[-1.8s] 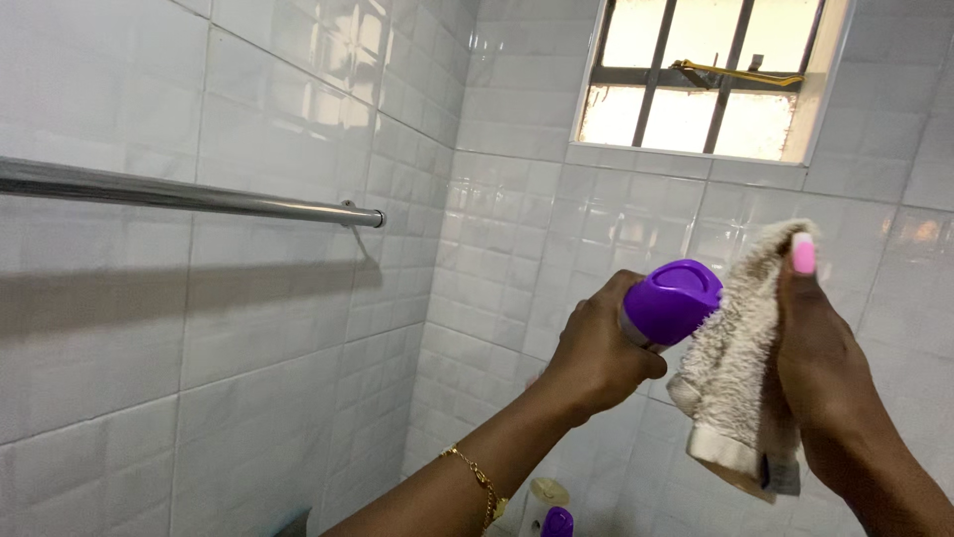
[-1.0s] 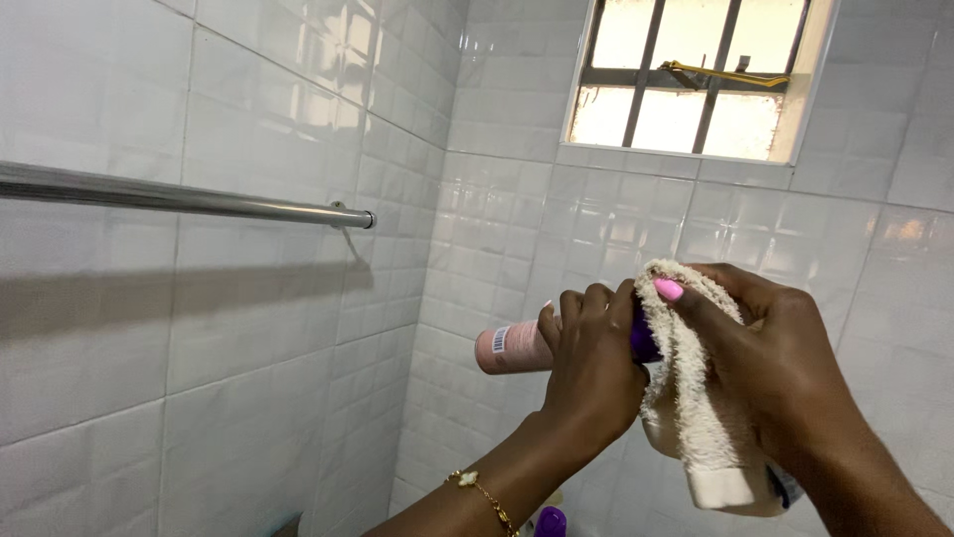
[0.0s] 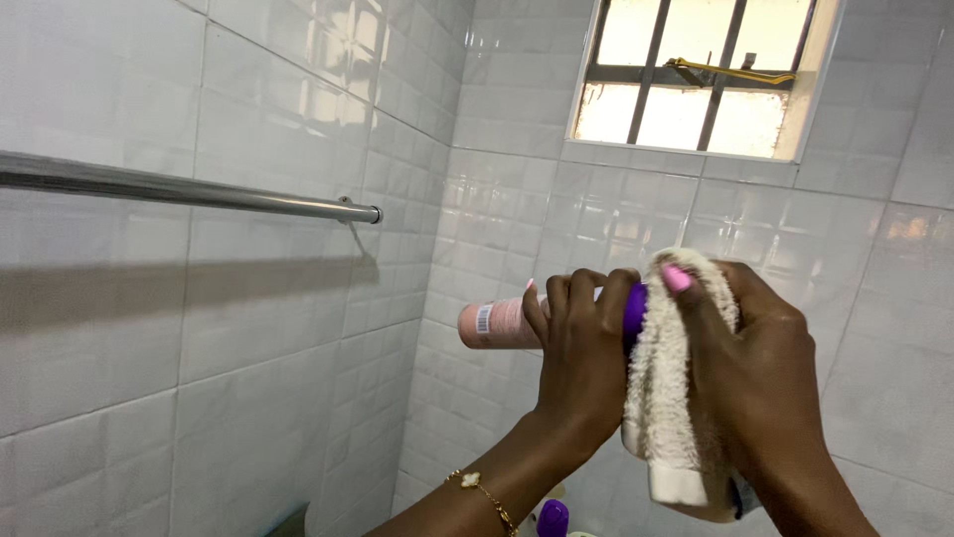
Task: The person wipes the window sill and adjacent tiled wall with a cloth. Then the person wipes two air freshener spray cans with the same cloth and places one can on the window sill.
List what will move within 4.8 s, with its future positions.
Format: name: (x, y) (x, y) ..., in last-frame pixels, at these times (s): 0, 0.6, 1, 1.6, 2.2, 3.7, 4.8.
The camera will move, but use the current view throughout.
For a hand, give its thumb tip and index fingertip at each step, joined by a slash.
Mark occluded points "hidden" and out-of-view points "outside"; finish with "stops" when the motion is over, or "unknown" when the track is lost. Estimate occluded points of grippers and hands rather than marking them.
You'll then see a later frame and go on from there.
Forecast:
pink air freshener can with purple cap: (555, 319) (639, 373) (670, 412) (625, 323) (647, 406) (683, 402) (647, 415)
small cream cloth: (666, 380) (703, 372) (740, 348) (629, 382) (688, 343) (741, 418) (674, 426)
left hand: (657, 343)/(634, 282) (683, 381)/(673, 304) (699, 314)/(707, 340) (639, 313)/(673, 321) (661, 269)/(664, 309) (686, 293)/(665, 326) (693, 313)/(665, 331)
right hand: (677, 278)/(678, 282) (730, 274)/(701, 270) (777, 254)/(740, 235) (647, 348)/(663, 294) (707, 264)/(666, 265) (677, 329)/(665, 347) (648, 359)/(664, 369)

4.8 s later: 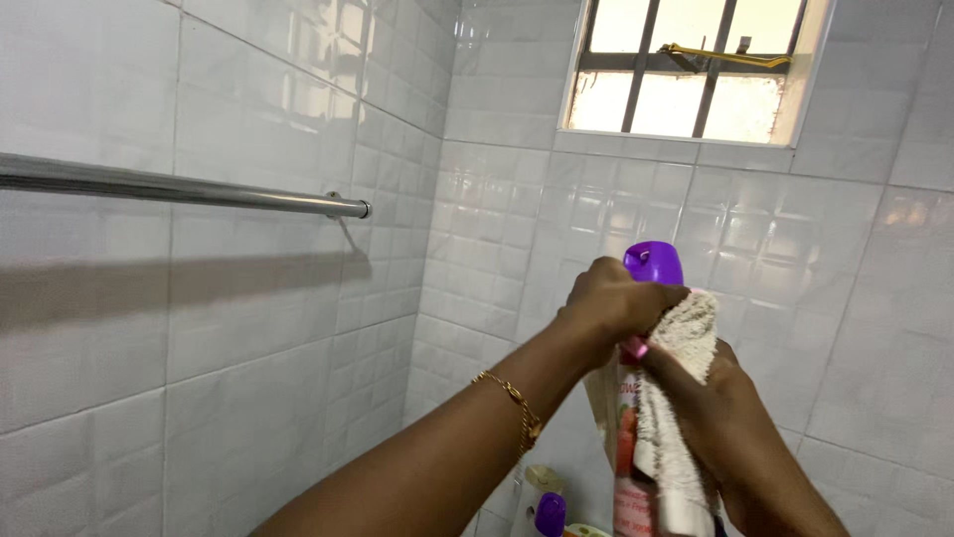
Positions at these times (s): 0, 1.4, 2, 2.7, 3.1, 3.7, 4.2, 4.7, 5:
pink air freshener can with purple cap: (641, 400) (643, 376) (662, 360) (609, 282) (557, 240) (434, 286) (317, 172) (159, 128) (142, 139)
small cream cloth: (668, 410) (681, 410) (711, 412) (648, 441) (608, 377) (477, 234) (349, 131) (240, 132) (204, 147)
left hand: (686, 296)/(659, 314) (703, 294)/(665, 309) (711, 269)/(666, 286) (628, 193)/(601, 220) (610, 159)/(586, 183) (499, 191)/(484, 219) (378, 70)/(361, 103) (221, 30)/(208, 54) (210, 48)/(180, 67)
right hand: (641, 343)/(658, 354) (693, 314)/(670, 343) (685, 312)/(681, 332) (650, 368)/(670, 356) (641, 294)/(628, 318) (535, 158)/(506, 166) (422, 85)/(417, 96) (292, 117)/(305, 137) (251, 149)/(321, 95)

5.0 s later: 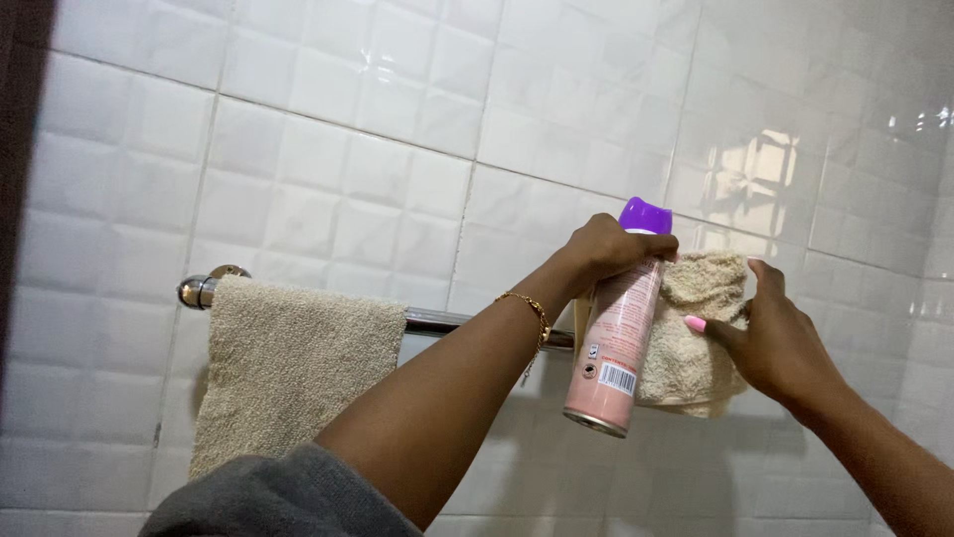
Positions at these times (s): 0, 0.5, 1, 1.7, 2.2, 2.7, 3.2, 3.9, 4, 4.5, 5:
pink air freshener can with purple cap: (620, 316) (632, 322) (653, 333) (657, 357) (641, 364) (671, 323) (739, 318) (923, 303) outside outside outside
small cream cloth: (689, 334) (685, 358) (597, 370) (596, 381) (591, 372) (609, 373) (644, 360) stops
left hand: (675, 253)/(648, 266) (680, 261)/(641, 269) (722, 275)/(662, 271) (717, 294)/(673, 298) (671, 295)/(648, 312) (718, 255)/(668, 268) (799, 248)/(754, 278) outside/(863, 268) outside/(910, 295) outside outside
right hand: (693, 322)/(757, 270) (676, 326)/(678, 326) (657, 362)/(660, 362) (654, 391)/(671, 371) (668, 391)/(671, 344) (686, 366)/(689, 337) (739, 337)/(718, 339) (933, 337)/(913, 334) outside/(953, 333) outside outside

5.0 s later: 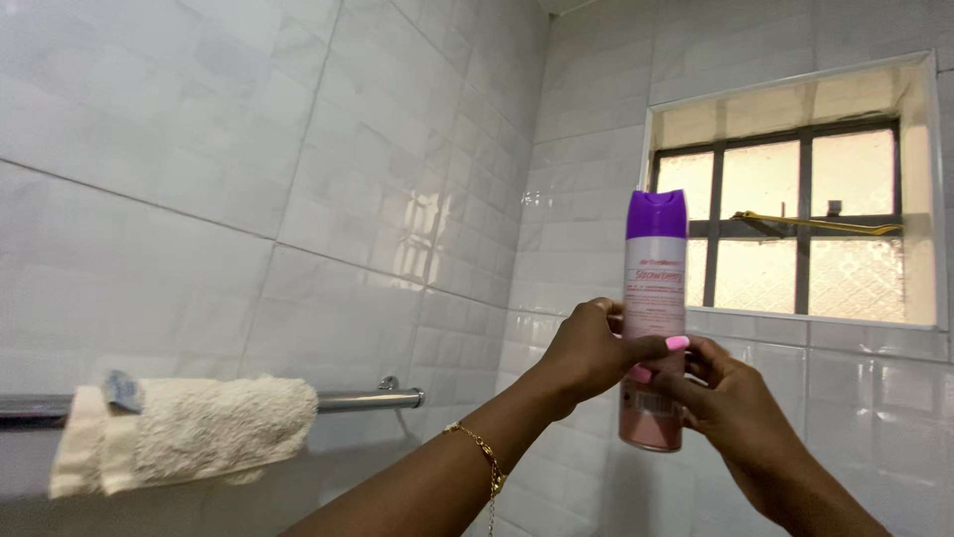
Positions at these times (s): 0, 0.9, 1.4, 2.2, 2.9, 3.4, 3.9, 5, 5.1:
pink air freshener can with purple cap: (653, 321) (719, 250) (710, 250) (714, 230) (696, 242) (687, 249) stops
left hand: (677, 347)/(636, 320) (667, 310)/(664, 270) (701, 319)/(695, 280) (706, 346)/(685, 303) (711, 350)/(674, 286) (724, 356)/(693, 300) (731, 357)/(703, 308) (732, 355)/(704, 316) unknown
right hand: (649, 361)/(659, 353) (715, 284)/(734, 275) (701, 283)/(728, 274) (695, 262)/(731, 246) (685, 267)/(697, 269) (673, 271)/(685, 278) (677, 273)/(689, 282) (682, 280)/(700, 286) (681, 279)/(698, 284)

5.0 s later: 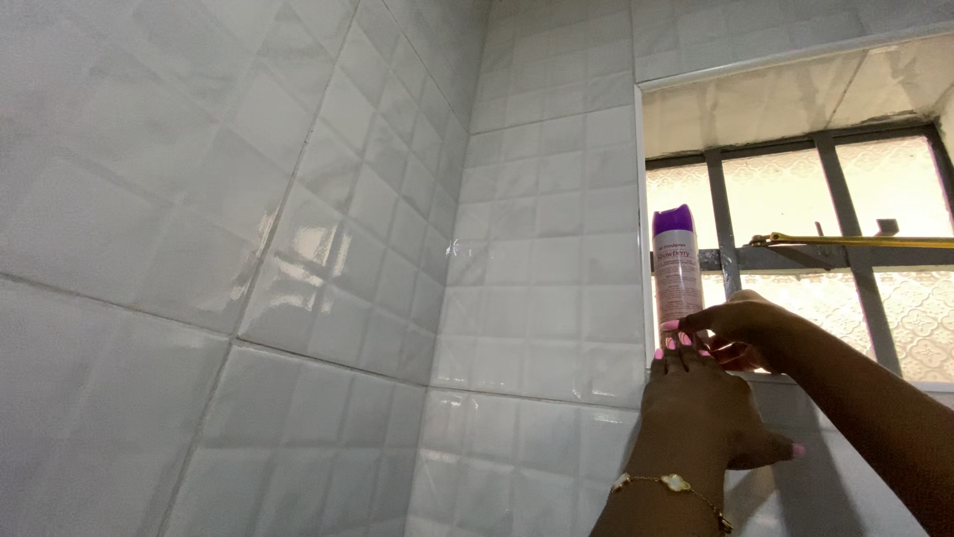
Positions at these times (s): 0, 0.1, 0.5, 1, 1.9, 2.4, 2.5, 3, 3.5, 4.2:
right hand: (675, 328)/(694, 337) (673, 327)/(691, 334) (677, 328)/(694, 334) (677, 327)/(706, 336) (739, 322)/(758, 318) (803, 246)/(789, 281) (829, 229)/(802, 273) outside/(917, 246) outside outside

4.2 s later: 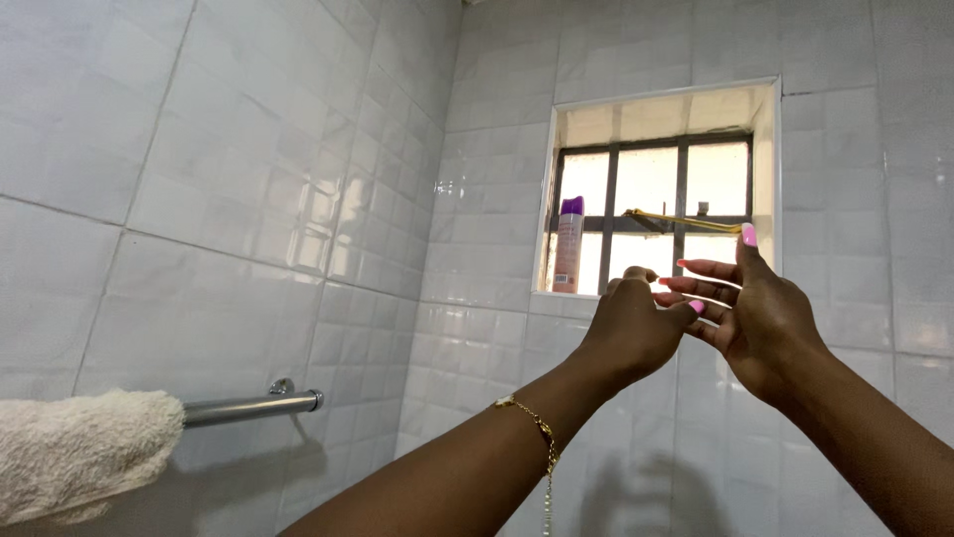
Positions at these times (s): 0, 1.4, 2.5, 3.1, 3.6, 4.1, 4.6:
left hand: (694, 304)/(648, 277) (661, 529)/(615, 479) outside outside outside outside outside
right hand: (756, 234)/(686, 269) (684, 442)/(639, 472) outside outside outside outside outside

